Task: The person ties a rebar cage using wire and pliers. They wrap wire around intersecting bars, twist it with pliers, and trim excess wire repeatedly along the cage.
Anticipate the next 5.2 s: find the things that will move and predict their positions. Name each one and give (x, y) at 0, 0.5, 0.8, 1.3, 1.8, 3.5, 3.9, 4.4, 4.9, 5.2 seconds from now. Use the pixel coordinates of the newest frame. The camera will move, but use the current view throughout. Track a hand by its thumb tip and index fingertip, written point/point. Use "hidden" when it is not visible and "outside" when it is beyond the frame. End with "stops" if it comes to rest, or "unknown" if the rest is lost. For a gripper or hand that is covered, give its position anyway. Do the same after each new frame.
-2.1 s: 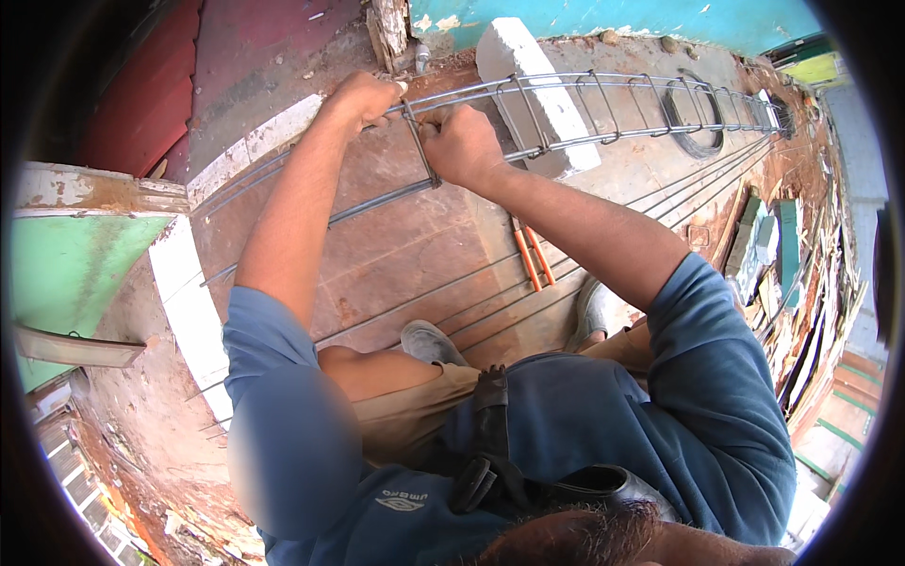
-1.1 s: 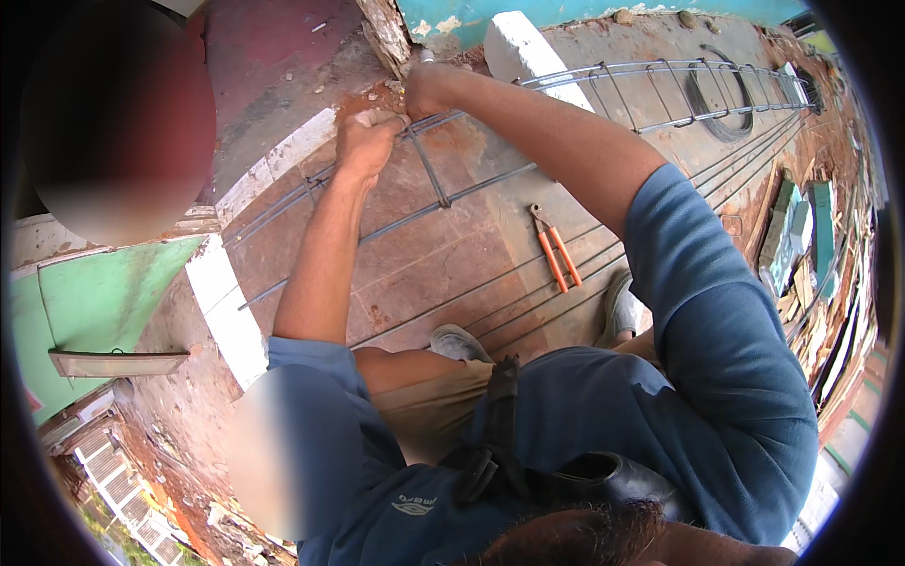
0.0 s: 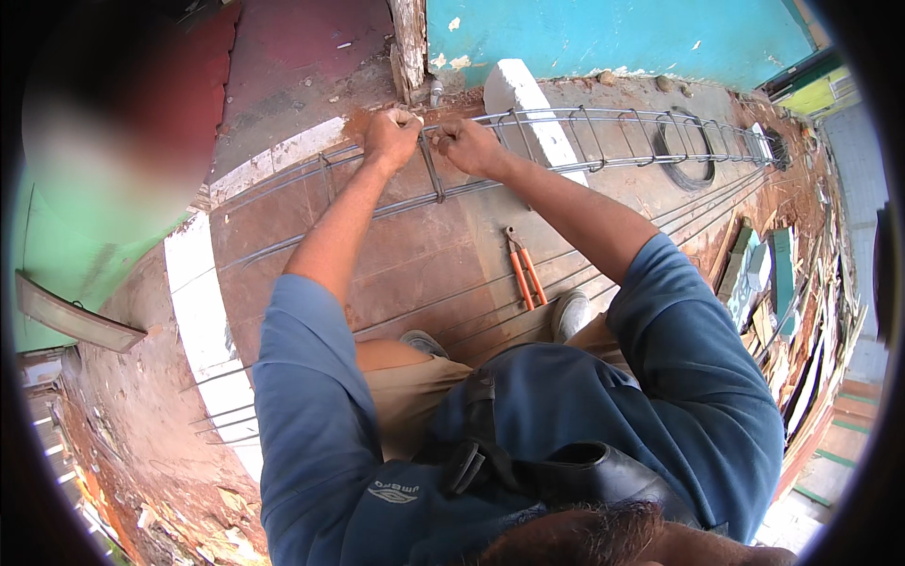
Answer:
orange-handled pliers: (522, 266) (522, 266) (522, 266) (522, 267) (544, 266) (475, 92) (420, 83) (478, 102) (465, 82) (468, 90)
thin piece of tie wire: (426, 130) (409, 133) (406, 134) (422, 127) (421, 135) (428, 132) stops
left hand: (420, 120)/(414, 125) (419, 134)/(412, 134) (416, 134)/(412, 131) (422, 121)/(414, 126) (417, 145)/(408, 123) (437, 140)/(419, 125) stops
right hand: (433, 145)/(433, 147) (415, 113)/(417, 106) (417, 127)/(422, 126) (510, 258)/(534, 259) (546, 290)/(553, 286) (496, 106)/(509, 79) (432, 56)/(403, 53) (516, 114)/(514, 91) (479, 76)/(493, 64) (500, 95)/(484, 64)

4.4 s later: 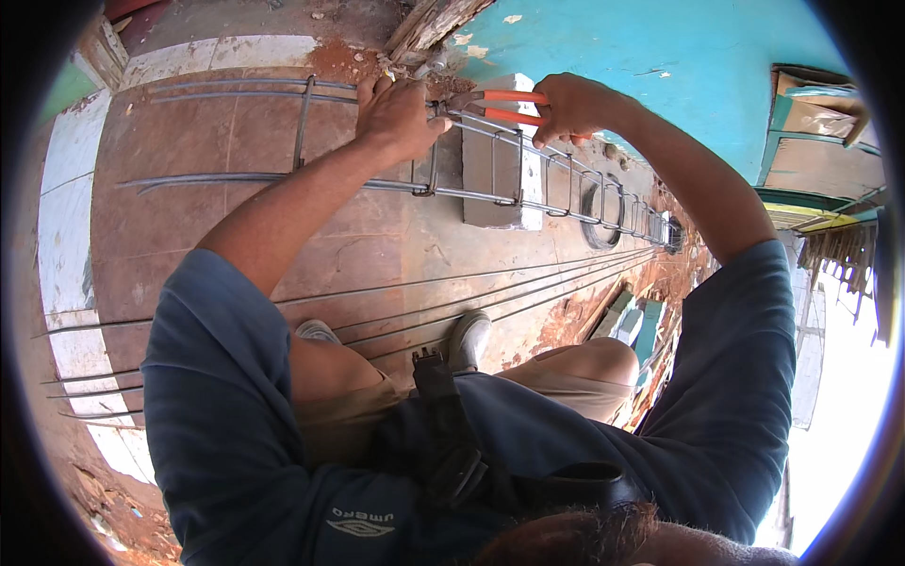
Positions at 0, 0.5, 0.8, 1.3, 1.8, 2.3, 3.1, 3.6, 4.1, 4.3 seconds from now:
orange-handled pliers: (505, 106) (508, 82) (506, 91) (505, 78) (500, 233) (513, 225) (793, 380) (841, 362) (826, 302) (745, 304)
thin piece of tie wire: (436, 108) (434, 103) (435, 103) (443, 156) (454, 223) (485, 152) hidden hidden hidden hidden
left hand: (444, 121)/(417, 99) (442, 123)/(417, 82) (440, 121)/(417, 74) (485, 112)/(465, 90) (497, 202)/(482, 228) (499, 156)/(489, 191) unknown
right hand: (543, 142)/(547, 118) (534, 88)/(547, 83) (540, 117)/(538, 77) (536, 80)/(538, 63) (545, 234)/(537, 207) (545, 254)/(516, 243) (797, 399)/(807, 369) (848, 375)/(847, 354) (836, 321)/(831, 298) (760, 318)/(750, 309)

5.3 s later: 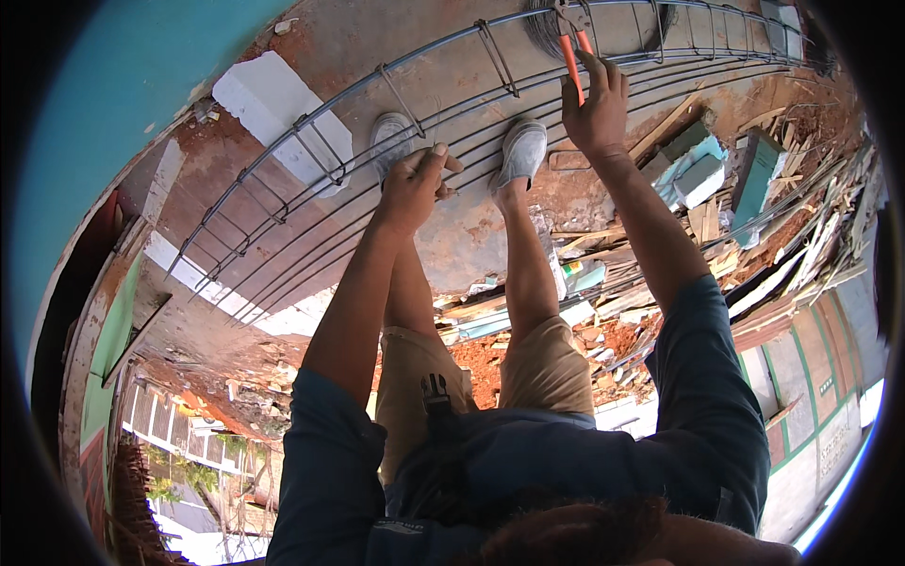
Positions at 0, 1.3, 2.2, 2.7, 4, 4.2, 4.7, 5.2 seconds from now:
thin piece of tie wire: (441, 156) (385, 85) (394, 84) (394, 64) (399, 69) (401, 73) (391, 67) (405, 62)
left hand: (442, 147)/(457, 168) (369, 63)/(363, 72) (388, 65)/(382, 66) (387, 63)/(385, 69) (392, 69)/(386, 71) (393, 71)/(384, 70) (391, 78)/(387, 66) (394, 70)/(387, 73)
right hand: (567, 77)/(576, 51) (411, 116)/(405, 123) (408, 107)/(403, 110) (400, 59)/(403, 57) (413, 85)/(411, 74) (418, 80)/(411, 76) (391, 63)/(394, 56) (423, 68)/(422, 77)

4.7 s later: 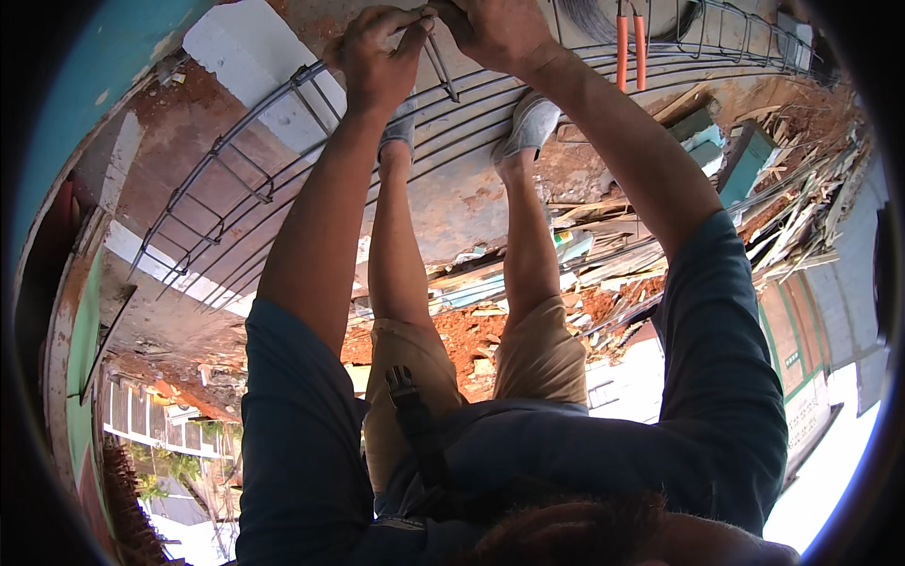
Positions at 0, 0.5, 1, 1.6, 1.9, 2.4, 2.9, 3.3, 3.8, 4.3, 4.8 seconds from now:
orange-handled pliers: (631, 41) (631, 41) (645, 33) outside outside outside outside outside outside outside (502, 265)
thin piece of tie wire: (431, 14) (446, 11) (422, 17) (435, 17) (433, 16) (431, 16) (437, 13) (433, 12) (425, 15) (431, 112) (437, 200)
left hand: (427, 27)/(422, 14) (430, 19)/(418, 22) (450, 36)/(420, 15) (441, 26)/(419, 19) (440, 27)/(421, 20) (441, 27)/(420, 18) (451, 32)/(415, 10) (451, 40)/(411, 9) (427, 18)/(414, 11) outside/(398, 2) (442, 183)/(441, 191)
right hand: (438, 9)/(438, 2) (473, 21)/(463, 32) (629, 51)/(659, 48) (584, 4)/outside outside outside (561, 31)/(567, 8) outside (549, 12)/outside outside (515, 293)/(505, 259)

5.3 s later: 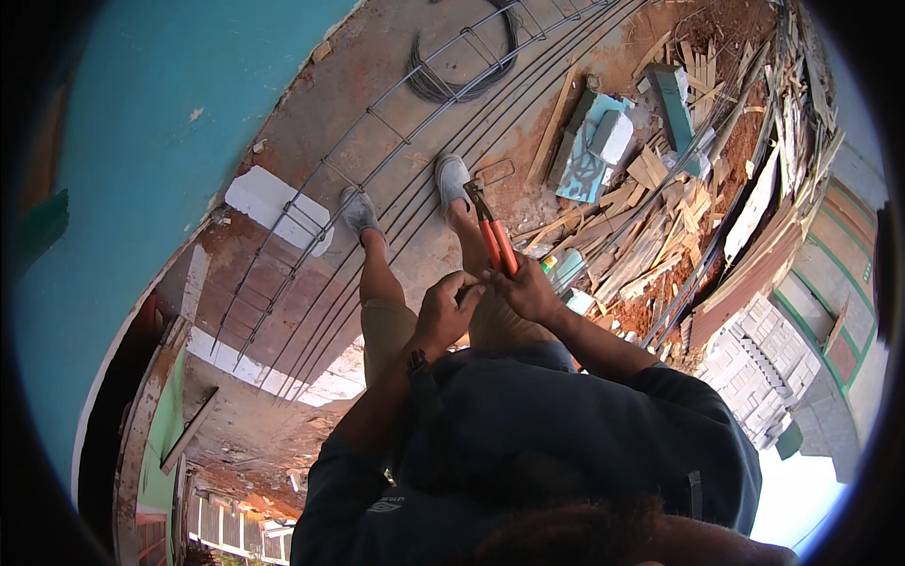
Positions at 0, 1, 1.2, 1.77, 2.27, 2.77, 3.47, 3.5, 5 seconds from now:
orange-handled pliers: (493, 238) (610, 285) (643, 141) (592, 59) (557, 61) stops
thin piece of tie wire: (474, 283) (520, 301) (509, 208) hidden hidden hidden hidden hidden hidden
left hand: (480, 290)/(477, 289) (527, 310)/(519, 308) (519, 214)/(515, 212) (498, 129)/(500, 129) (411, 133)/(401, 139) (466, 108)/(446, 101) (495, 122)/(491, 120) (499, 124)/(496, 122) (487, 171)/(474, 165)
right hand: (488, 274)/(496, 269) (578, 304)/(588, 301) (633, 180)/(633, 171) (601, 78)/(609, 74) (557, 63)/(556, 55) (519, 60)/(512, 57) (621, 79)/(630, 79) (623, 82)/(631, 82) (512, 68)/(507, 64)

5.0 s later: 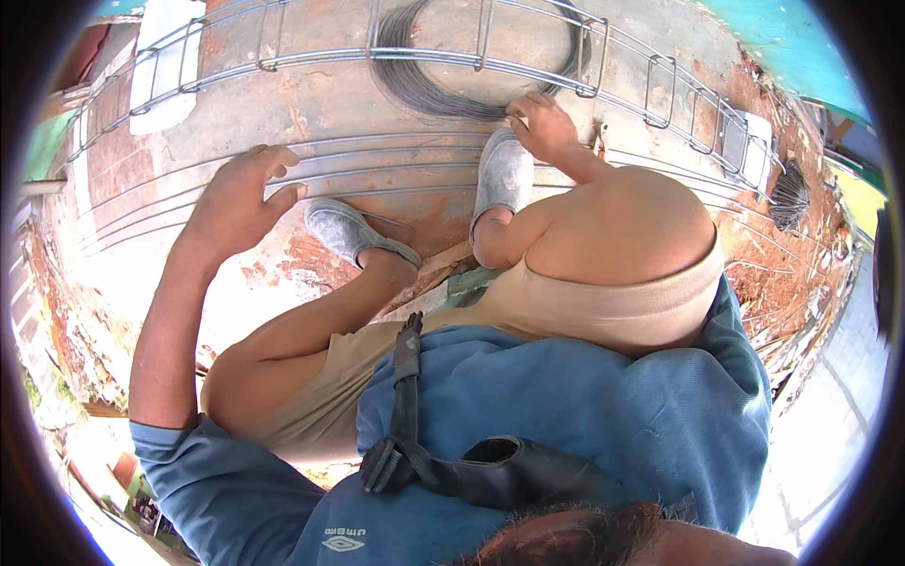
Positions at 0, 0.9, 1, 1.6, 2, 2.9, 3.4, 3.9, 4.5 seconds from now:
thin piece of tie wire: hidden hidden hidden (469, 136) (456, 148) (380, 276) (321, 100) (371, 89) (188, 227)
left hand: (296, 189)/(292, 164) (290, 243)/(278, 188) (291, 243)/(279, 188) (378, 137)/(360, 123) (421, 118)/(400, 119) (254, 132)/(241, 174) (294, 127)/(310, 143) (352, 100)/(399, 101) unknown
right hand: (516, 121)/(516, 114) (503, 107)/(502, 100) (504, 108)/(503, 102) (541, 141)/(535, 137) (494, 183)/(505, 175) (473, 307)/(450, 279) (359, 85)/(360, 50) (389, 90)/(389, 73) (357, 257)/(353, 279)

